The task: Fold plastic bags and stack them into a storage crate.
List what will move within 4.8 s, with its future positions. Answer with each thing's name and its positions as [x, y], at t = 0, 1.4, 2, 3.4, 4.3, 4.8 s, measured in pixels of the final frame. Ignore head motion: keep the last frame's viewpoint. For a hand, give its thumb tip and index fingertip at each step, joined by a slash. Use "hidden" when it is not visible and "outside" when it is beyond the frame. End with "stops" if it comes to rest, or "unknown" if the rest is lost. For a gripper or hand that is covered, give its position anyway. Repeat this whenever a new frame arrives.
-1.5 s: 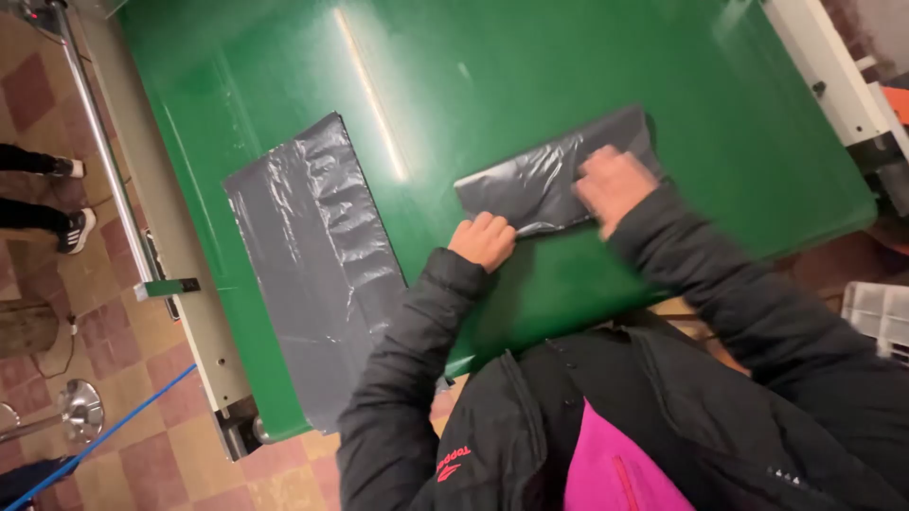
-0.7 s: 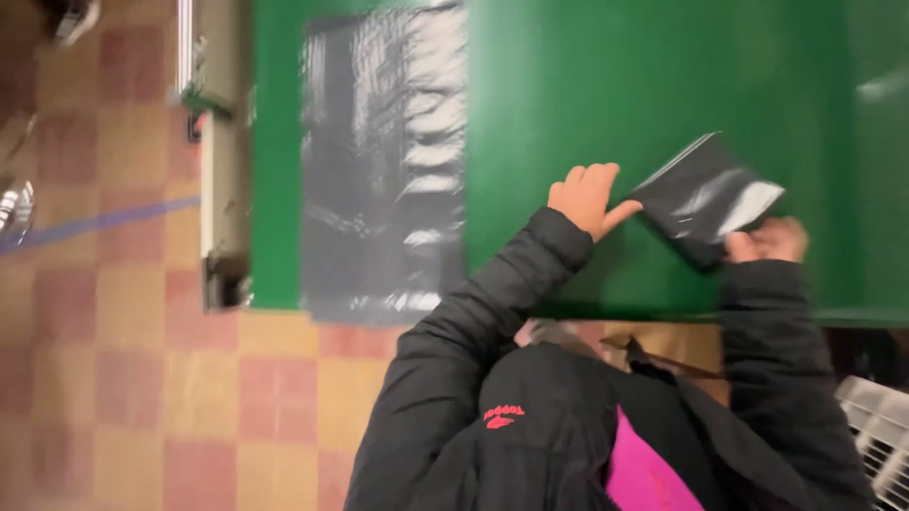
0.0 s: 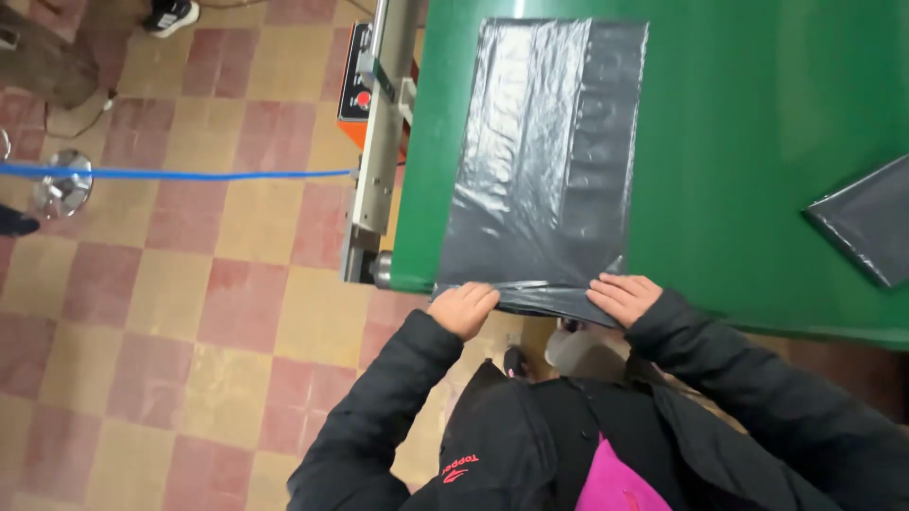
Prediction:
dark gray plastic bag: [869, 220] [869, 220] [869, 220] [867, 221] outside outside
dark gray plastic bag: [547, 168] [570, 157] [593, 176] outside outside outside
left hand: [489, 305]/[500, 289] [471, 105]/[523, 121] [530, 224]/[528, 218] outside/[897, 151] outside outside
right hand: [616, 303]/[594, 283] [633, 146]/[629, 134] [572, 229]/[561, 194] outside outside outside

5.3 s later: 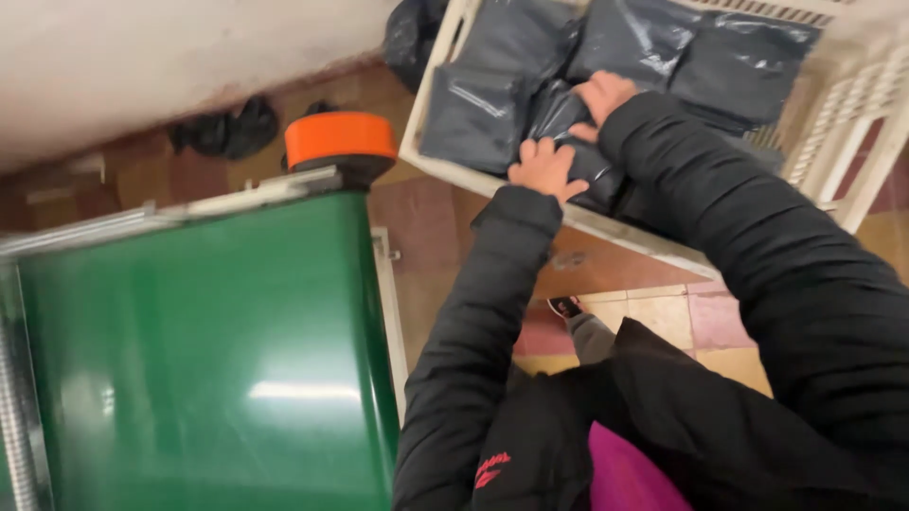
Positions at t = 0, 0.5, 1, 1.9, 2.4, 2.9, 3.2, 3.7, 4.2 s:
dark gray plastic bag: [574, 139] [572, 215] hidden hidden hidden hidden hidden hidden hidden
dark gray plastic bag: hidden hidden outside [234, 451] outside [281, 390] [262, 412] [259, 441] [275, 414]
left hand: [584, 187]/[568, 161] [448, 413]/[429, 415] outside [367, 446]/[362, 447] outside/[330, 496] [250, 445]/[253, 439] [240, 453]/[245, 451] [283, 495]/[294, 462] [348, 443]/[346, 433]
right hand: [573, 130]/[574, 88] [469, 302]/[451, 287] [399, 346]/[398, 323] [405, 326]/[402, 322] [377, 321]/[352, 311] [246, 337]/[229, 322] [261, 348]/[243, 337] [302, 357]/[293, 366] [365, 420]/[335, 432]

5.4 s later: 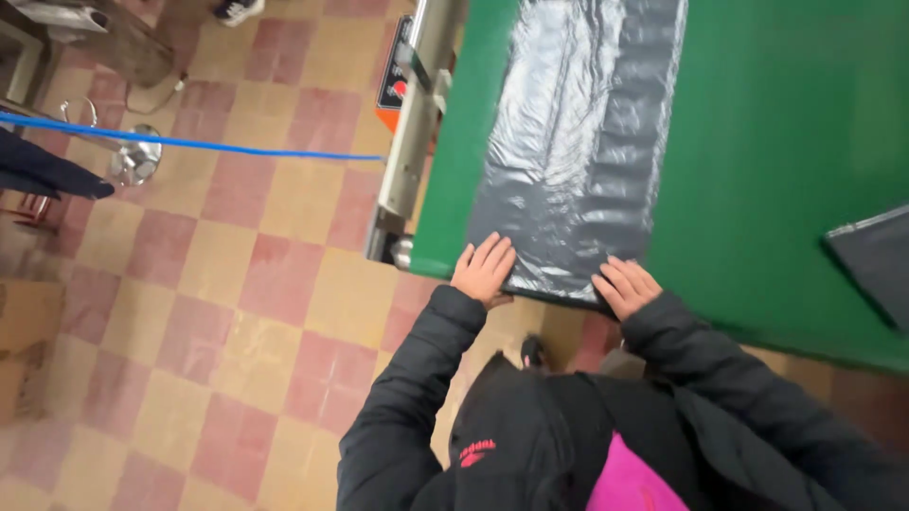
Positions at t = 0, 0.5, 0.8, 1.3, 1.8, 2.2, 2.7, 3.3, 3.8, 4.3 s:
dark gray plastic bag: [875, 258] [875, 258] [875, 258] [875, 258] [875, 258] [875, 258] [875, 258] [875, 258] [878, 296] outside
dark gray plastic bag: [579, 142] [582, 186] [591, 161] [588, 159] [574, 184] [592, 187] [612, 210] [668, 218] [895, 279] [896, 287]
left hand: [510, 297]/[512, 250] [488, 239]/[491, 231] [523, 75]/[524, 73] [572, 72]/[568, 75] [501, 154]/[493, 137] [527, 217]/[523, 214] [598, 175]/[575, 172] [697, 196]/[691, 183] outside outside
right hand: [611, 309]/[598, 276] [654, 293]/[650, 283] [667, 101]/[672, 91] [650, 72]/[661, 53] [635, 204]/[633, 189] [556, 231]/[549, 198] [621, 231]/[619, 223] [708, 243]/[748, 236] outside outside

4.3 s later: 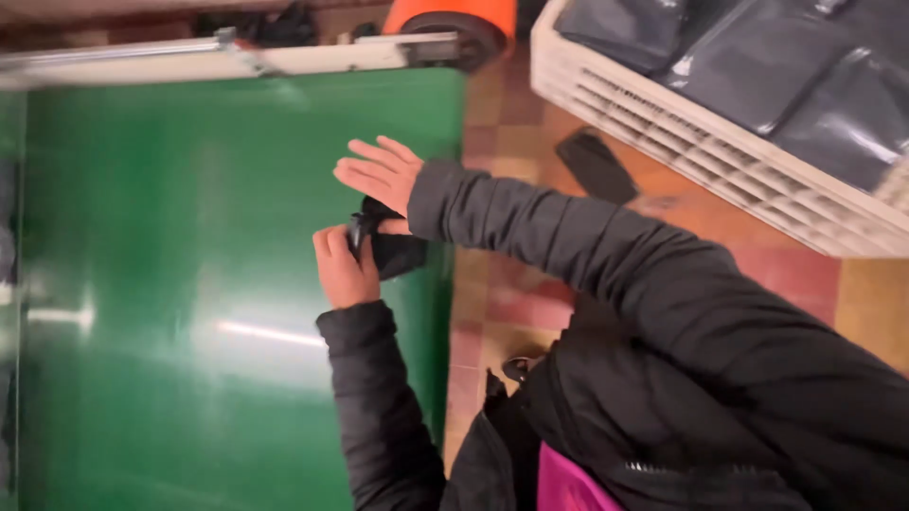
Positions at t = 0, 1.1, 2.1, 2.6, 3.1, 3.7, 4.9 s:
dark gray plastic bag: [389, 244] [814, 134] hidden hidden hidden hidden hidden
dark gray plastic bag: [386, 238] [842, 118] hidden hidden hidden hidden hidden
dark gray plastic bag: hidden hidden [18, 397] [18, 397] [283, 298] [255, 334] [280, 305]
left hand: [367, 238]/[350, 227] [816, 158]/[843, 120] [458, 490]/[450, 480] [440, 471]/[414, 464] [420, 333]/[398, 322] [388, 367]/[387, 355] [277, 376]/[301, 324]
right hand: [388, 227]/[346, 165] [851, 141]/[884, 139] [433, 285]/[426, 261] [451, 247]/[462, 221] [472, 223]/[476, 194] [461, 190]/[438, 170] [327, 234]/[317, 236]

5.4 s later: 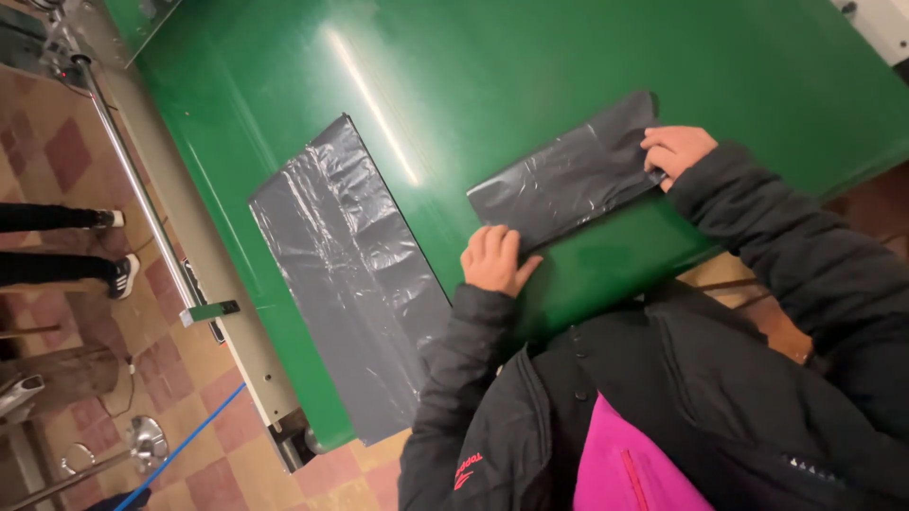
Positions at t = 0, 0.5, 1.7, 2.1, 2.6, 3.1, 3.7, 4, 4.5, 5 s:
dark gray plastic bag: [565, 173] [624, 170] [617, 166] stops
dark gray plastic bag: [352, 277] [352, 277] [387, 284] [402, 252] [403, 242] [403, 270] [425, 274] [450, 268] [445, 260] [532, 233]
left hand: [532, 252]/[508, 231] [565, 172]/[569, 208] [357, 447]/[354, 435] [270, 274]/[272, 270] [290, 241]/[269, 236] [283, 307]/[324, 287] [382, 362]/[384, 357] [389, 283]/[387, 272] [384, 272]/[374, 268] [472, 256]/[465, 244]
right hand: [660, 181]/[648, 168] [622, 241]/[604, 234] [486, 364]/[473, 361] [379, 210]/[383, 199] [363, 189]/[362, 170] [396, 301]/[383, 301] [405, 363]/[378, 354] [443, 315]/[438, 298] [454, 285]/[463, 278] [554, 251]/[582, 209]

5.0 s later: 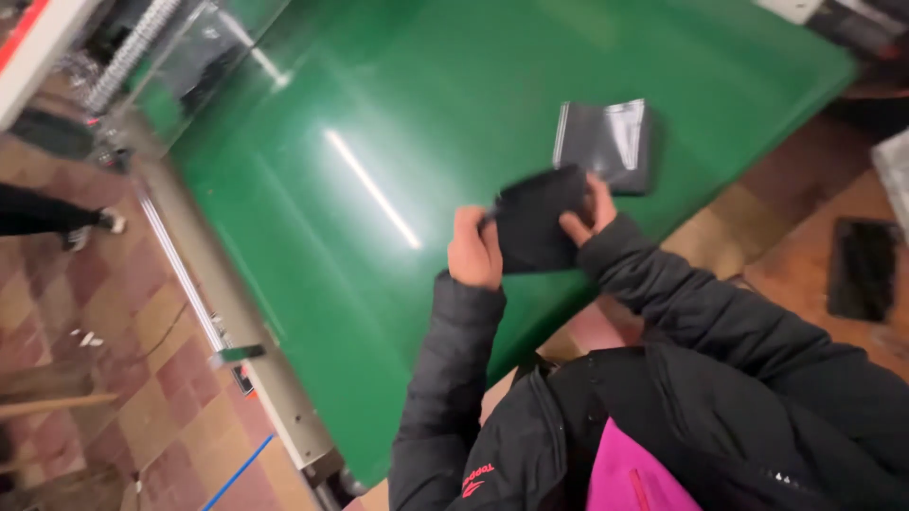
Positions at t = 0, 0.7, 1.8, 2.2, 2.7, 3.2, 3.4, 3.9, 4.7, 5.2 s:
dark gray plastic bag: [605, 142] [779, 142] outside outside hidden hidden hidden hidden hidden hidden
dark gray plastic bag: [540, 220] [800, 125] outside outside hidden hidden hidden hidden hidden hidden
dark gray plastic bag: hidden hidden hidden hidden [483, 289] [483, 289] [483, 289] [509, 157] [539, 52] [554, 63]
left hand: [491, 217]/[483, 205] [759, 103]/[738, 65] outside outside [772, 281]/[769, 251] [584, 344]/[565, 320] [609, 319]/[587, 282] [630, 239]/[631, 233] [477, 148]/[464, 152] [465, 188]/[513, 157]
right hand: [564, 215]/[581, 172] [808, 132]/[869, 92] outside outside [850, 252]/[853, 231] [687, 195]/[701, 182] [717, 187]/[713, 188] [754, 189]/[752, 148] [558, 70]/[548, 35] [598, 96]/[590, 89]

